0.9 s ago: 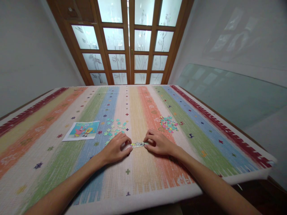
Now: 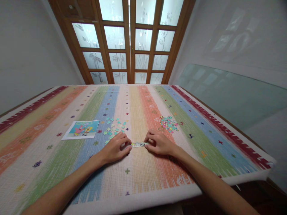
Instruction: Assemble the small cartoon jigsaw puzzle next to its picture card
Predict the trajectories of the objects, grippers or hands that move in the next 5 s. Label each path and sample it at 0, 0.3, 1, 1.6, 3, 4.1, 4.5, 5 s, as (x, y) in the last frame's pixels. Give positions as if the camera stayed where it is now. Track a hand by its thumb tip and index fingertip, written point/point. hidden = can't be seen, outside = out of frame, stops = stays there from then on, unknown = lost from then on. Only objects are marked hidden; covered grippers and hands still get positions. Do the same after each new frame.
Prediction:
pale green edge puzzle piece: hidden hidden hidden (111, 125) (128, 146) stops
left hand: (131, 146)/(130, 148) (131, 147)/(133, 148) (124, 136)/(125, 138) (111, 127)/(113, 126) (128, 148)/(128, 150) stops
right hand: (147, 145)/(146, 145) (147, 145)/(146, 145) (150, 131)/(154, 140) (153, 132)/(149, 131) (152, 136)/(148, 139) (150, 139)/(147, 142) (147, 142)/(145, 143) (146, 146)/(146, 145)

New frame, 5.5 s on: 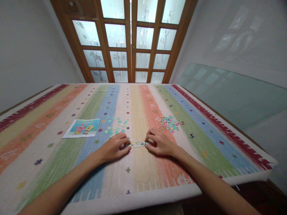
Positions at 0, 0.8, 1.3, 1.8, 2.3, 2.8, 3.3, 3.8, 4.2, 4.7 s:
pale green corner puzzle piece: hidden hidden hidden hidden hidden hidden hidden hidden (119, 127) (126, 146)
left hand: (130, 147)/(129, 150) (128, 145)/(130, 143) (111, 128)/(112, 128) (109, 127)/(110, 127) (109, 127)/(109, 127) (121, 131)/(123, 126) (121, 130)/(122, 128) (118, 128)/(120, 126) (117, 127)/(120, 126) (125, 145)/(127, 150)

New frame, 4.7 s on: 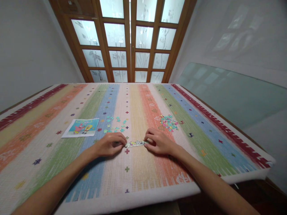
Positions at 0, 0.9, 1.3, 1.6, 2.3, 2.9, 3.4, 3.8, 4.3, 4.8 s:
pale green edge puzzle piece: hidden hidden hidden hidden hidden hidden (113, 128) (115, 127) (137, 150) (149, 138)
left hand: (124, 144)/(126, 149) (124, 147)/(126, 146) (125, 146)/(126, 145) (126, 147)/(128, 145) (127, 147)/(130, 147) (122, 136)/(123, 136) (113, 129)/(113, 130) (114, 127)/(113, 129) (135, 151)/(134, 152) (127, 145)/(129, 145)
right hand: (146, 144)/(146, 144) (145, 144)/(146, 144) (145, 144)/(146, 144) (146, 144)/(146, 144) (144, 145)/(145, 145) (144, 144)/(144, 145) (145, 139)/(147, 144) (146, 138)/(146, 141) (139, 153)/(138, 150) (149, 139)/(147, 139)

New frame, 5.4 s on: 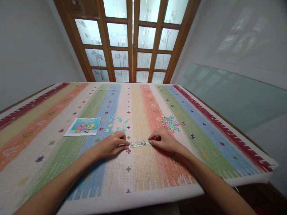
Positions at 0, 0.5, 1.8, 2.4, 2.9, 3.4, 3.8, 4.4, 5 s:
pale green corner puzzle piece: hidden hidden hidden (110, 125) (113, 124) (139, 148) (146, 144) (152, 143) (152, 143)
left hand: (128, 147)/(130, 150) (128, 147)/(130, 149) (129, 146)/(129, 148) (110, 126)/(110, 127) (114, 125)/(111, 125) (136, 150)/(137, 150) (136, 149)/(136, 149) (130, 147)/(128, 148) (130, 149)/(127, 148)
right hand: (151, 141)/(149, 143) (151, 144)/(149, 144) (150, 144)/(149, 146) (151, 137)/(148, 140) (152, 135)/(148, 136) (142, 150)/(140, 147) (147, 146)/(147, 144) (155, 144)/(153, 145) (154, 145)/(153, 144)

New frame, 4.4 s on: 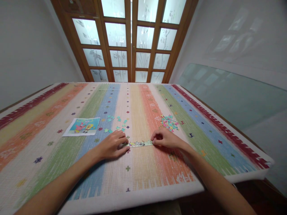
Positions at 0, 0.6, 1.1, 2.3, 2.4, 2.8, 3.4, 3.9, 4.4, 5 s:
turquoise puzzle piece: hidden hidden hidden hidden hidden (105, 128) (109, 131) (128, 136) (144, 140) (151, 138)
left hand: (129, 147)/(127, 148) (129, 148)/(126, 148) (118, 130)/(119, 129) (115, 129)/(119, 128) (110, 127)/(117, 127) (102, 130)/(108, 129) (109, 132)/(108, 132) (125, 137)/(126, 139) (131, 141)/(136, 136) (123, 131)/(124, 131)
right hand: (154, 143)/(153, 144) (153, 144)/(152, 143) (153, 136)/(151, 137) (156, 133)/(153, 136) (156, 133)/(153, 136) (156, 133)/(153, 136) (156, 133)/(153, 137) (147, 139)/(145, 141) (146, 139)/(146, 139) (152, 138)/(150, 138)

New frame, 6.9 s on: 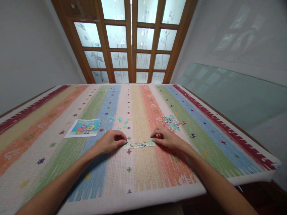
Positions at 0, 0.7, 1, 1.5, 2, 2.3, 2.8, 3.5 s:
left hand: (126, 142)/(125, 143) (126, 142)/(124, 144) (126, 141)/(124, 144) (126, 148)/(124, 143) (126, 148)/(124, 143) (126, 147)/(124, 143) (125, 142)/(123, 140) (118, 140)/(117, 138)

